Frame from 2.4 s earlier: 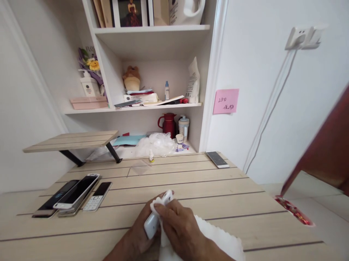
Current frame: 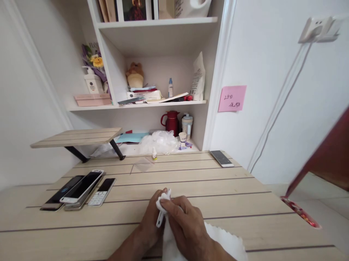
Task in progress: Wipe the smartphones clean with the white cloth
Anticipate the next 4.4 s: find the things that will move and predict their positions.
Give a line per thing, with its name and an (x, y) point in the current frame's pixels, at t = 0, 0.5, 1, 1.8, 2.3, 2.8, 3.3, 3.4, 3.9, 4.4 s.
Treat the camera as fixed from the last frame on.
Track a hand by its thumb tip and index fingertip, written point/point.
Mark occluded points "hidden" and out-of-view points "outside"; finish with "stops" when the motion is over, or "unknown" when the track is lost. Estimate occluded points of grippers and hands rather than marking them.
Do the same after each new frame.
white smartphone: (162, 210) (167, 203) (170, 196) (171, 197) (167, 202) (166, 204) (166, 204) (168, 203) (167, 205) (170, 201)
white cloth: (210, 239) (209, 238) (181, 238) (216, 236) (180, 238) (180, 241) (180, 242) (182, 241) (217, 236) (218, 236)
right hand: (174, 216)/(163, 201) (165, 230)/(154, 215) (185, 197)/(177, 184) (175, 216)/(164, 201) (182, 201)/(174, 187) (180, 207)/(172, 189) (179, 207)/(172, 190) (184, 202)/(176, 186) (176, 215)/(166, 197) (176, 216)/(166, 200)

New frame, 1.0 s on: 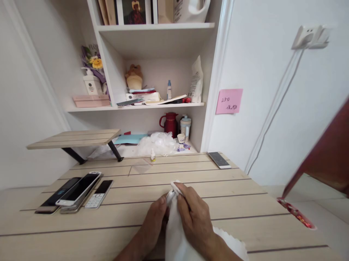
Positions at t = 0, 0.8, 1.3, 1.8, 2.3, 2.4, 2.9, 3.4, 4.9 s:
white smartphone: (168, 198) (169, 198) (165, 204) (164, 206) (164, 206) (166, 205) (166, 206) (168, 202) (164, 207)
white cloth: (179, 239) (213, 237) (178, 240) (178, 243) (178, 244) (180, 242) (214, 237) (215, 237) (216, 240)
left hand: (170, 200)/(177, 203) (173, 208)/(174, 209) (172, 209)/(175, 207) (175, 211)/(176, 206) (176, 213)/(178, 209) (176, 213)/(178, 209) (179, 216)/(177, 218) (177, 213)/(176, 217) (178, 216)/(178, 212)
right hand: (183, 199)/(176, 186) (173, 217)/(162, 203) (180, 203)/(172, 188) (178, 208)/(170, 191) (177, 209)/(170, 191) (182, 204)/(174, 187) (174, 216)/(164, 198) (174, 217)/(164, 201) (177, 205)/(169, 196)

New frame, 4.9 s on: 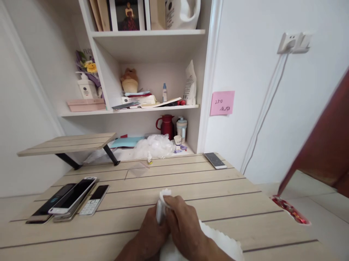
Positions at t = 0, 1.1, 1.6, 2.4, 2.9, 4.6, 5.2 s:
white cloth: (210, 241) (177, 251) (176, 249) (177, 245) (213, 239) (173, 238) (173, 239)
left hand: (174, 219)/(174, 215) (172, 221)/(173, 217) (172, 220)/(172, 218) (173, 220)/(173, 216) (172, 218)/(171, 221) (159, 205)/(168, 210) (163, 205)/(172, 198)
right hand: (172, 207)/(164, 199) (173, 205)/(166, 193) (173, 205)/(166, 191) (174, 202)/(166, 190) (173, 210)/(161, 199) (176, 200)/(169, 186) (176, 201)/(170, 185)

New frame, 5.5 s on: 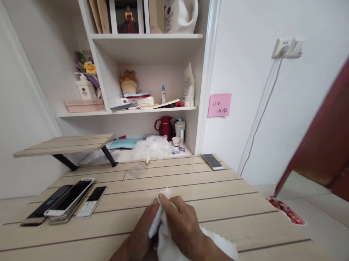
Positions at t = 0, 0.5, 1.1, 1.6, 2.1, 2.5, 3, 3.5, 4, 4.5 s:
white smartphone: (155, 220) (153, 217) (156, 211) (153, 214) (154, 212) (153, 212) (157, 210) (156, 214) (155, 214) hidden
white cloth: (170, 244) (171, 246) (175, 242) (172, 246) (172, 245) (172, 248) (175, 242) (173, 247) (201, 240) (200, 239)
left hand: (158, 203)/(168, 224) (154, 200)/(156, 234) (156, 200)/(154, 231) (154, 198)/(156, 225) (155, 200)/(155, 227) (152, 200)/(154, 229) (155, 202)/(157, 231) (155, 201)/(158, 231) (155, 200)/(159, 227) unknown
right hand: (170, 210)/(161, 195) (169, 210)/(159, 198) (177, 201)/(169, 186) (169, 206)/(160, 196) (171, 205)/(163, 197) (167, 211)/(157, 200) (173, 202)/(166, 189) (170, 207)/(162, 194) (166, 215)/(156, 202) (160, 222)/(149, 209)

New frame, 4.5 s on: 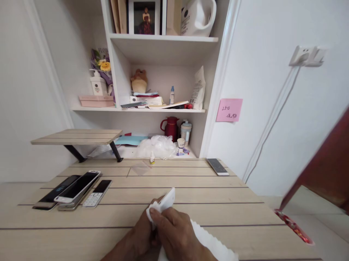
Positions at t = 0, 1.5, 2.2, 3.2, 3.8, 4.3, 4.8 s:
white smartphone: hidden (158, 211) (158, 208) (160, 213) (165, 206) stops
white cloth: (204, 241) (178, 246) (176, 249) (176, 253) (207, 241) (209, 243) (209, 245)
right hand: (164, 220)/(155, 206) (174, 207)/(167, 194) (172, 207)/(166, 192) (172, 210)/(164, 195) (163, 228)/(153, 212) (168, 222)/(158, 207) (167, 221)/(158, 206)

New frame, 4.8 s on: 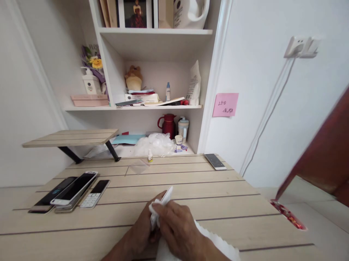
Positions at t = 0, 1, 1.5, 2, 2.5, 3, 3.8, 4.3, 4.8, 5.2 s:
white smartphone: (162, 203) (157, 211) (159, 210) (159, 210) (157, 211) (156, 213) (162, 209) (164, 208) (160, 204) (159, 202)
white cloth: (206, 239) (174, 246) (176, 241) (176, 242) (169, 254) (168, 254) (172, 235) stops
left hand: (158, 196)/(162, 224) (155, 196)/(159, 227) (158, 196)/(160, 226) (159, 197)/(160, 227) (159, 197)/(161, 221) (157, 194)/(159, 221) (171, 209)/(176, 213) (179, 228)/(173, 190) (166, 209)/(164, 188) (166, 212)/(165, 190)
right hand: (165, 218)/(155, 204) (172, 202)/(164, 190) (173, 198)/(165, 188) (173, 201)/(165, 193) (165, 214)/(155, 204) (166, 208)/(157, 197) (173, 191)/(168, 188) (172, 191)/(168, 188) (170, 192)/(166, 192) (171, 194)/(164, 193)

